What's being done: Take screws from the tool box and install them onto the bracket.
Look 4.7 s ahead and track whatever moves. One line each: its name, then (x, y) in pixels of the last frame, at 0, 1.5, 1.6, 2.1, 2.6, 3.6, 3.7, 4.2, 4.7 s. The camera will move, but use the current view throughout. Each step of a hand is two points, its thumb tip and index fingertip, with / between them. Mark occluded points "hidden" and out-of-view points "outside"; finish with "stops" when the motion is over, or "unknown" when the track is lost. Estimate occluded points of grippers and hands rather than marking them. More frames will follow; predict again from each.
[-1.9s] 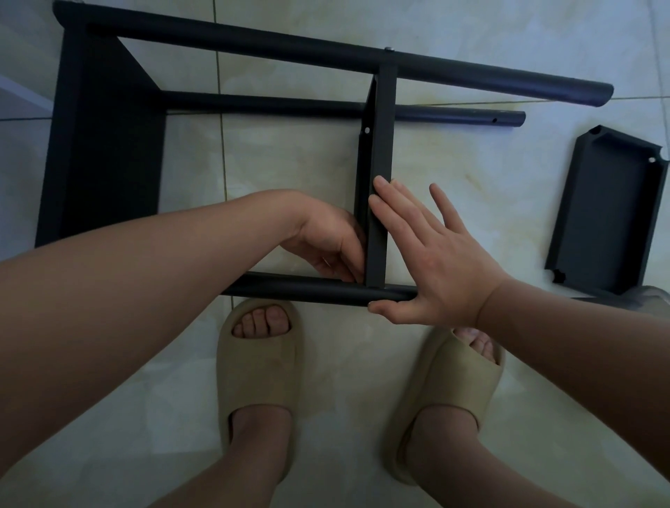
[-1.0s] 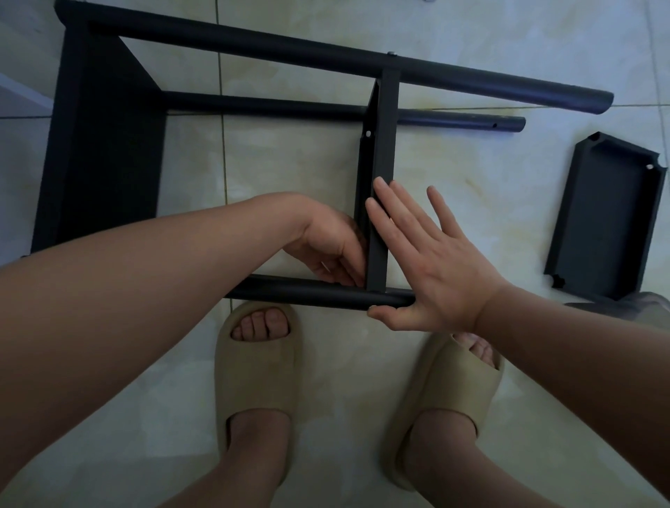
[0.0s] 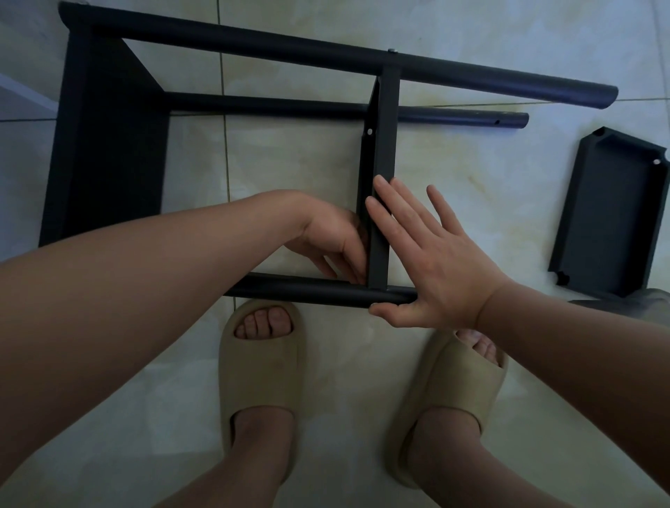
left hand: (366, 280)/(377, 281) (367, 279)/(375, 283) (366, 279)/(376, 281) (367, 279)/(374, 284) (364, 281)/(377, 283) (361, 281)/(375, 283) (359, 281)/(374, 282) (353, 270)/(323, 278) (319, 243)/(317, 233)
right hand: (369, 300)/(375, 197) (368, 298)/(374, 196) (368, 298)/(374, 196) (367, 299)/(373, 198) (367, 298)/(374, 197) (368, 299)/(374, 198) (368, 299)/(374, 198) (363, 302)/(369, 190) (469, 266)/(466, 213)

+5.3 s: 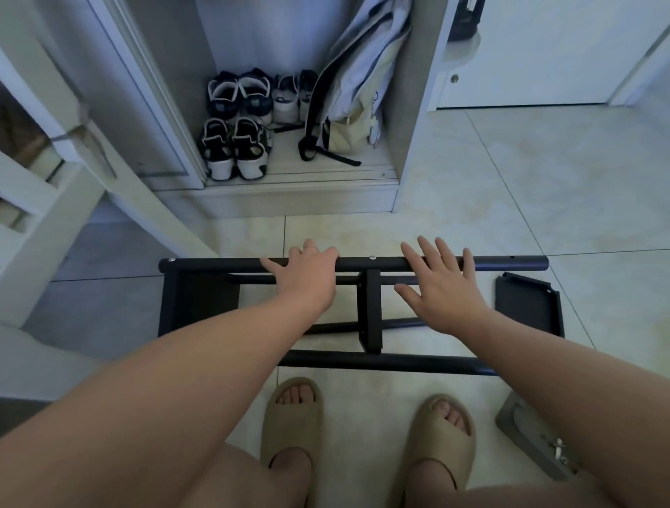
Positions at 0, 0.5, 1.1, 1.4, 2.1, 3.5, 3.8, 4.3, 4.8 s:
black metal shelf rack: (351, 309) (352, 275) (348, 269) (349, 268) (355, 260) (350, 265) stops
left hand: (313, 274)/(332, 266) (338, 234)/(329, 209) (360, 253)/(346, 262) (378, 262)/(363, 269) (382, 259)/(376, 261) (416, 278)/(409, 238) (528, 356)/(540, 301) (553, 431)/(560, 384) (524, 403)/(516, 407)
right hand: (398, 280)/(405, 242) (376, 233)/(392, 205) (385, 278)/(389, 256) (385, 284)/(400, 290) (390, 280)/(399, 285) (469, 311)/(472, 269) (604, 393)/(615, 340) (597, 460)/(581, 444) (566, 444)/(556, 432)

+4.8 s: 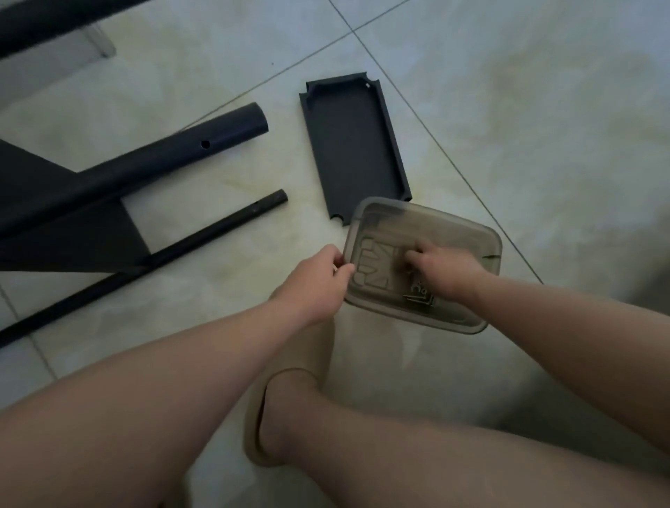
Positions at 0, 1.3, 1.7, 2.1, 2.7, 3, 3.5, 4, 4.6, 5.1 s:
black metal shelf rack: (52, 204) (52, 204) (52, 204) (43, 191) (56, 191) (58, 198) (63, 202) (67, 196) (64, 207) (57, 215)
left hand: (351, 263)/(344, 273) outside outside outside outside outside outside outside outside outside
right hand: (417, 268)/(408, 259) outside outside outside outside outside outside outside outside outside

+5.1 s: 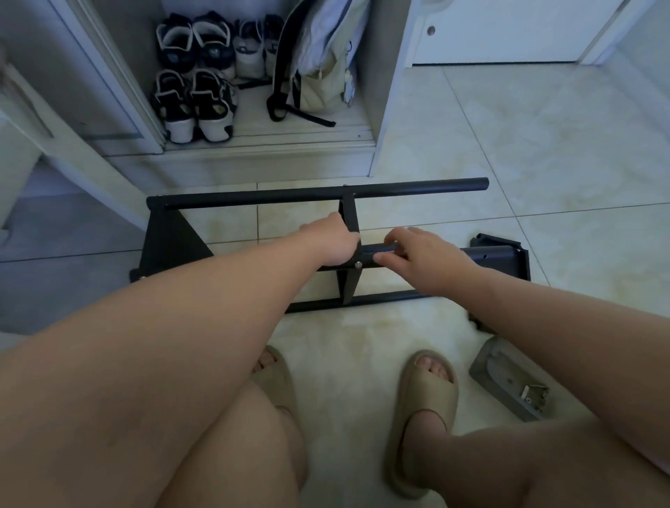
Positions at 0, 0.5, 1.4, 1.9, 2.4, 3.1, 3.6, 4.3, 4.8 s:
small silver nut: hidden hidden hidden hidden (559, 343) (380, 226) hidden hidden hidden
left hand: (355, 232)/(339, 229) (486, 309)/(497, 261) (499, 358)/(489, 356) (499, 359)/(491, 360) (494, 317)/(475, 327) (359, 187)/(399, 234) (308, 220)/(314, 228) (350, 242)/(346, 261) (351, 244)/(348, 261)
right hand: (374, 254)/(385, 245) (533, 336)/(542, 289) (552, 396)/(546, 392) (533, 399)/(526, 389) (558, 344)/(560, 343) (388, 226)/(378, 220) (351, 260)/(359, 234) (347, 283)/(374, 286) (351, 275)/(376, 275)

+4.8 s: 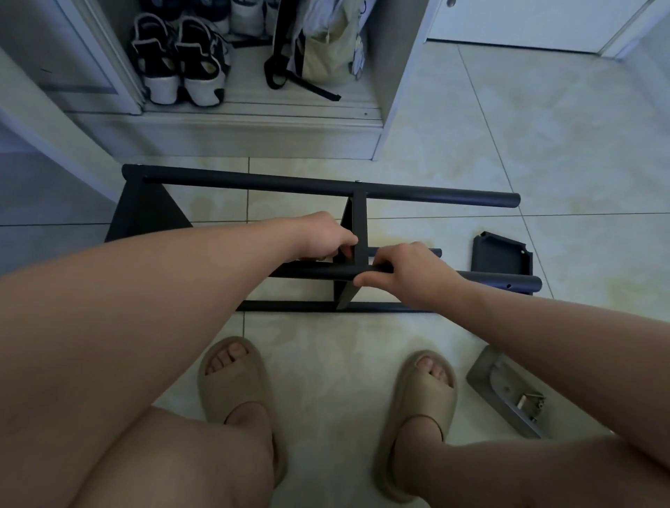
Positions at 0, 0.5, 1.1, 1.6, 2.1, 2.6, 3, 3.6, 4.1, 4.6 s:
black metal shelf rack: (335, 242) (336, 242) (348, 277) (351, 279) (352, 282) (352, 282) (351, 282) (354, 284) stops
left hand: (353, 240)/(349, 260) (360, 231)/(346, 247) (375, 283)/(364, 297) (380, 281)/(370, 295) (334, 283)/(356, 287) (334, 281)/(357, 284) (357, 275)/(356, 287) (364, 293)/(366, 292) (369, 315)/(379, 316) (369, 314)/(376, 314)
right hand: (352, 276)/(380, 277) (352, 276)/(380, 276) (368, 337)/(401, 313) (371, 331)/(376, 239) (369, 335)/(374, 242) stops

